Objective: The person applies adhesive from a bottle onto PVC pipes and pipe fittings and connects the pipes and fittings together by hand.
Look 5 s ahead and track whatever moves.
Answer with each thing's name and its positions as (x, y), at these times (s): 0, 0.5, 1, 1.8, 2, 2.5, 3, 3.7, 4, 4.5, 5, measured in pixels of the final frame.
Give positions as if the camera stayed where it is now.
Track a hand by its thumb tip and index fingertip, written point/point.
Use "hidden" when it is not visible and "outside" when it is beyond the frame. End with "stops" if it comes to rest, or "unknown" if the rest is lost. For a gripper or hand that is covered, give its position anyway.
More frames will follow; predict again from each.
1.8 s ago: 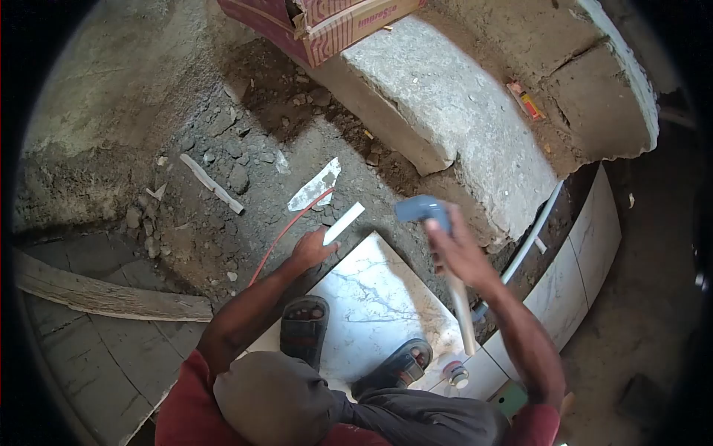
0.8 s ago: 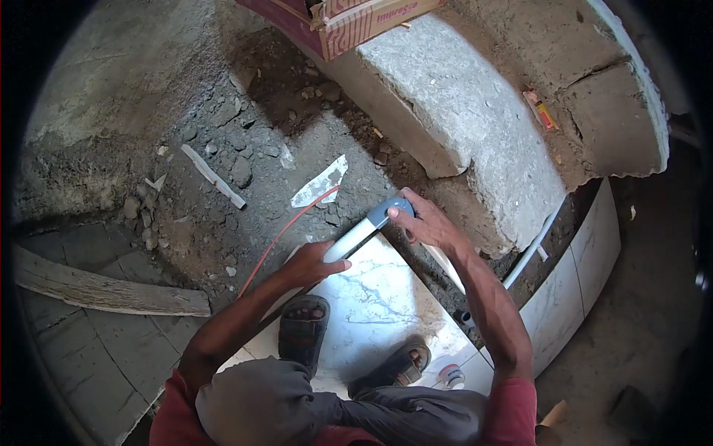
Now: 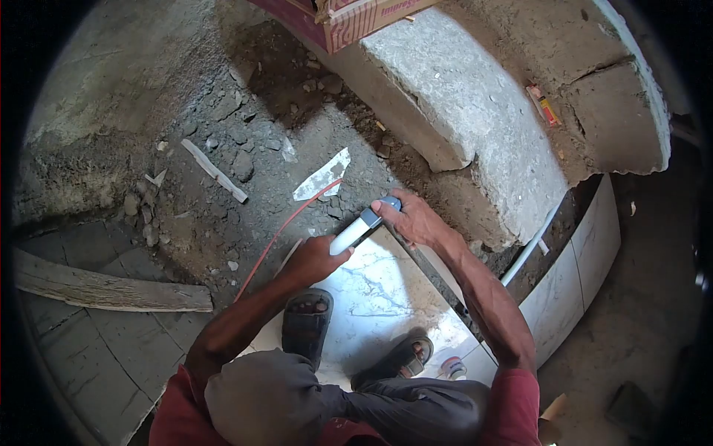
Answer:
short white PVC pipe with grey elbow: (432, 256) (430, 266) (419, 264) (416, 265) (415, 259) (412, 238) (417, 227) (414, 232) (421, 245) (385, 215) (373, 219)
medium-length white PVC pipe: (332, 250) (329, 259) (323, 256) (322, 255) (324, 254) (296, 288) (305, 295) (302, 279) (307, 293) (291, 296) (287, 299)
left hand: (351, 253)/(339, 253) (349, 267)/(339, 267) (343, 256)/(332, 257) (340, 260)/(330, 260) (342, 263)/(334, 260) (354, 245)/(344, 243) (360, 257)/(346, 261) (358, 232)/(346, 238) (358, 263)/(345, 267) (351, 254)/(339, 260) (352, 247)/(339, 249)
right hand: (375, 205)/(386, 213) (373, 226)/(383, 215) (361, 216)/(379, 220) (359, 217)/(374, 214) (366, 219)/(376, 216) (425, 248)/(424, 249) (419, 230)/(410, 214) (429, 247)/(430, 244) (391, 210)/(386, 220) (375, 206)/(378, 212) (368, 208)/(376, 205)

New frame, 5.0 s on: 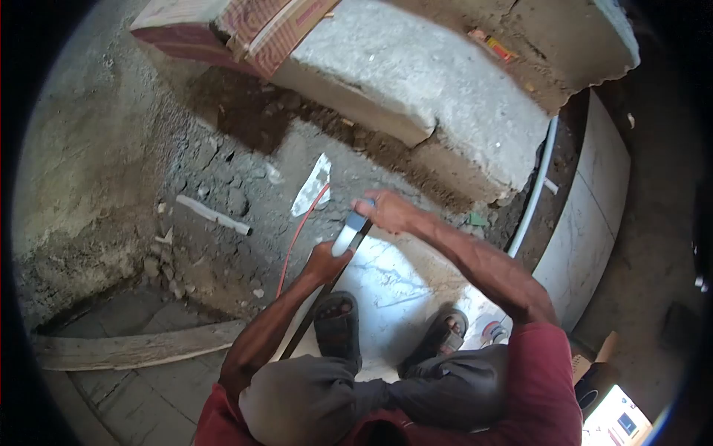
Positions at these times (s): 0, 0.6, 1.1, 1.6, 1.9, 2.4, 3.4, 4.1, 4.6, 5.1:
short white PVC pipe with grey elbow: (363, 212) (430, 230) (437, 229) (448, 231) (443, 229) (446, 228) (442, 231) (452, 233) stops
medium-length white PVC pipe: (305, 309) (336, 301) (333, 312) (360, 304) (359, 291) (360, 282) (356, 287) stops
left hand: (353, 244)/(343, 249) (356, 234)/(350, 234) (350, 224)/(338, 225) (368, 195)/(361, 183) (365, 200)/(363, 186) (364, 198)/(356, 188) (352, 209)/(347, 204) stops
right hand: (353, 204)/(364, 198) (464, 249)/(461, 247) (459, 242)/(459, 246) (454, 242)/(457, 240) (455, 240)/(460, 241) (468, 238)/(467, 237) (485, 267)/(487, 261) (469, 252)/(471, 247) (466, 252)/(472, 248) (464, 251)/(463, 247)

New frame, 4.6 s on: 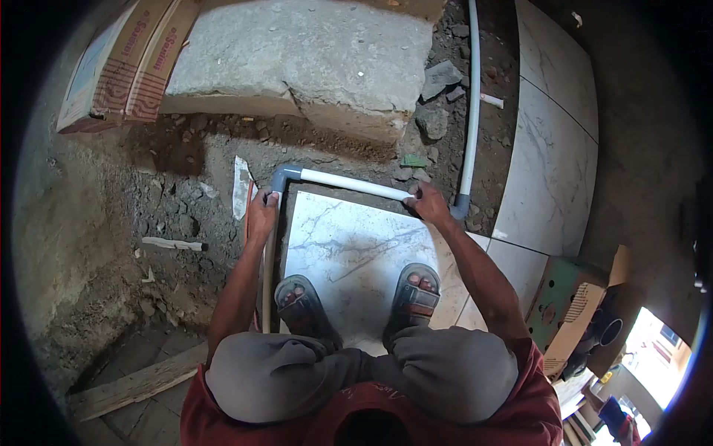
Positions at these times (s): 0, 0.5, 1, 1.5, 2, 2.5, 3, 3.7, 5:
medium-length white PVC pipe: (267, 270) (266, 271) (269, 276) (267, 274) (267, 273) (268, 264) (318, 254) stops
long white PVC pipe: (475, 89) (475, 89) (475, 89) (475, 89) (475, 89) (477, 78) (476, 78) (524, 47) (474, 69)
grey PVC elbow fitting: (461, 207) (461, 207) (461, 207) (461, 207) (461, 207) (459, 211) (453, 212) (535, 231) (474, 280)
small green shard: (414, 161) (414, 161) (410, 150) (415, 125) stops
left hand: (274, 194)/(270, 190) (270, 196)/(269, 189) (274, 201)/(274, 196) (270, 199)/(269, 192) (270, 200)/(269, 192) (271, 195)/(266, 185) (297, 197)/(296, 181) (551, 146)/(546, 150) (485, 181)/(475, 189)
right hand: (408, 200)/(415, 193) (402, 199)/(403, 195) (417, 182)/(410, 180) (393, 185)/(392, 186) (423, 156)/(419, 141) (460, 153)/(463, 140) (458, 201)/(471, 199) (551, 231)/(533, 203) (489, 266)/(485, 249)

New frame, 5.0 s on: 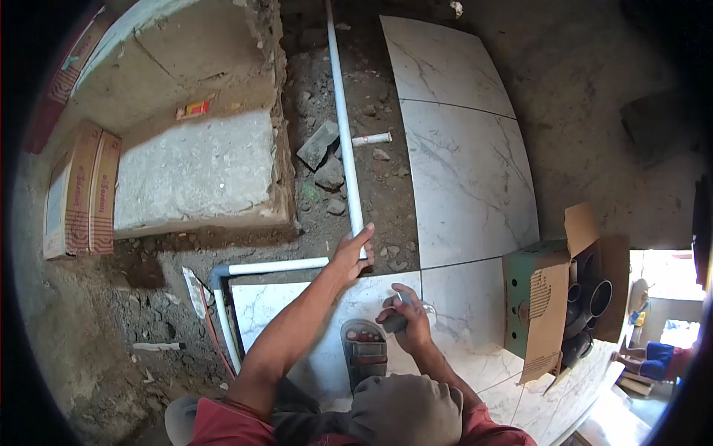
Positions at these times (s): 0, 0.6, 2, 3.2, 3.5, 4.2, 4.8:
long white PVC pipe: (342, 120) (344, 140) (342, 158) stops
grey PVC elbow fitting: (396, 320) (440, 249) (296, 347) (284, 368) (286, 361) (298, 337) (313, 325)
small adhesive can with red label: (424, 313) (424, 313) (424, 313) (413, 314) stops
white cap with applicator brush: (426, 318) (426, 318) (426, 318) (427, 317) (425, 317) (449, 319) (449, 319)
left hand: (371, 225)/(368, 236) (365, 254)/(363, 251) (309, 327)/(317, 343) (306, 371)/(309, 359) (303, 369)/(306, 355) (306, 344)/(313, 330) (320, 331)/(324, 311)
right hand: (396, 304)/(394, 288) (447, 253)/(459, 239) (327, 344)/(318, 333) (416, 322)/(422, 309) (415, 321)/(421, 309) (456, 318)/(447, 311) (464, 320)/(448, 305)

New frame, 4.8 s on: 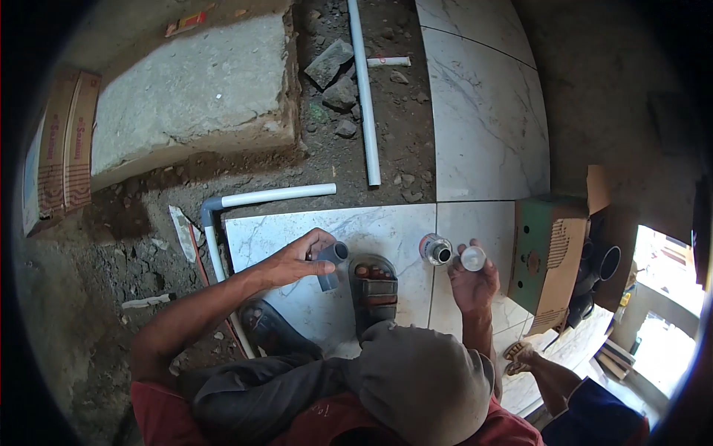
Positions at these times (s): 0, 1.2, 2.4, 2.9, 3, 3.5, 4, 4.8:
grey PVC elbow fitting: (331, 261) (322, 264) (308, 252) (309, 253) (308, 253) (310, 254) (312, 260) (317, 264)
white cap with applicator brush: (472, 259) (360, 267) (345, 270) (356, 265) (366, 259) (471, 266) (444, 256) (443, 257)
left hand: (335, 268)/(337, 244) (328, 275)/(326, 248) (308, 263)/(312, 247) (310, 262)/(315, 246) (309, 261)/(315, 246) (312, 263)/(312, 243) (315, 269)/(307, 250) (319, 273)/(311, 256)
right hand: (493, 260)/(477, 242) (371, 263)/(367, 252) (355, 280)/(346, 255) (365, 267)/(359, 244) (373, 264)/(366, 244) (477, 268)/(480, 254) (439, 263)/(448, 246) (439, 260)/(445, 244)

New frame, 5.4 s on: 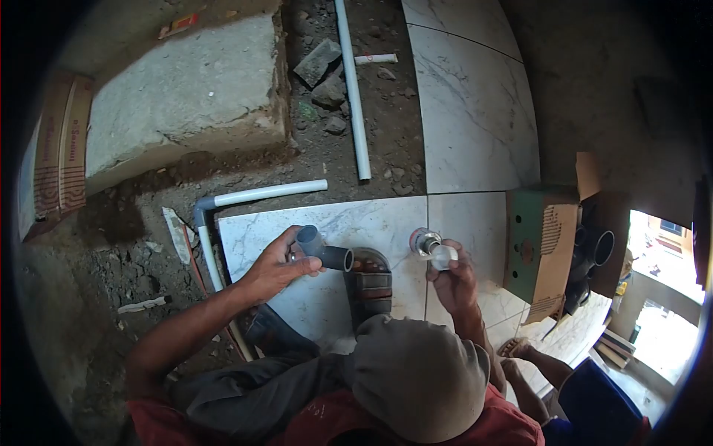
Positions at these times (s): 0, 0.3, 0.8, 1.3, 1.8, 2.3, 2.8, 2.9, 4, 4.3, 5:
grey PVC elbow fitting: (321, 250) (314, 250) (315, 257) (314, 253) (309, 250) (292, 232) (292, 239) stops
white cap with applicator brush: (442, 256) (386, 247) (361, 265) (357, 260) (381, 252) (454, 250) (434, 248) (430, 246) (433, 251) (429, 242) (432, 247)
left hand: (319, 259)/(316, 239) (315, 264)/(311, 239) (314, 262)/(310, 254) (315, 271)/(308, 237) (308, 261)/(301, 243) (293, 242)/(291, 224) (287, 244)/(278, 231) (283, 228)/(274, 219) (260, 201)/(263, 183) (267, 202)/(263, 182) (272, 204)/(267, 184)
right hand: (455, 263)/(446, 243) (386, 261)/(388, 232) (371, 285)/(354, 271) (373, 252)/(354, 250) (379, 272)/(379, 243) (463, 252)/(460, 244) (428, 258)/(436, 240) (427, 257)/(432, 237) (427, 259)/(431, 242) (425, 248)/(431, 233) (427, 252)/(439, 236)

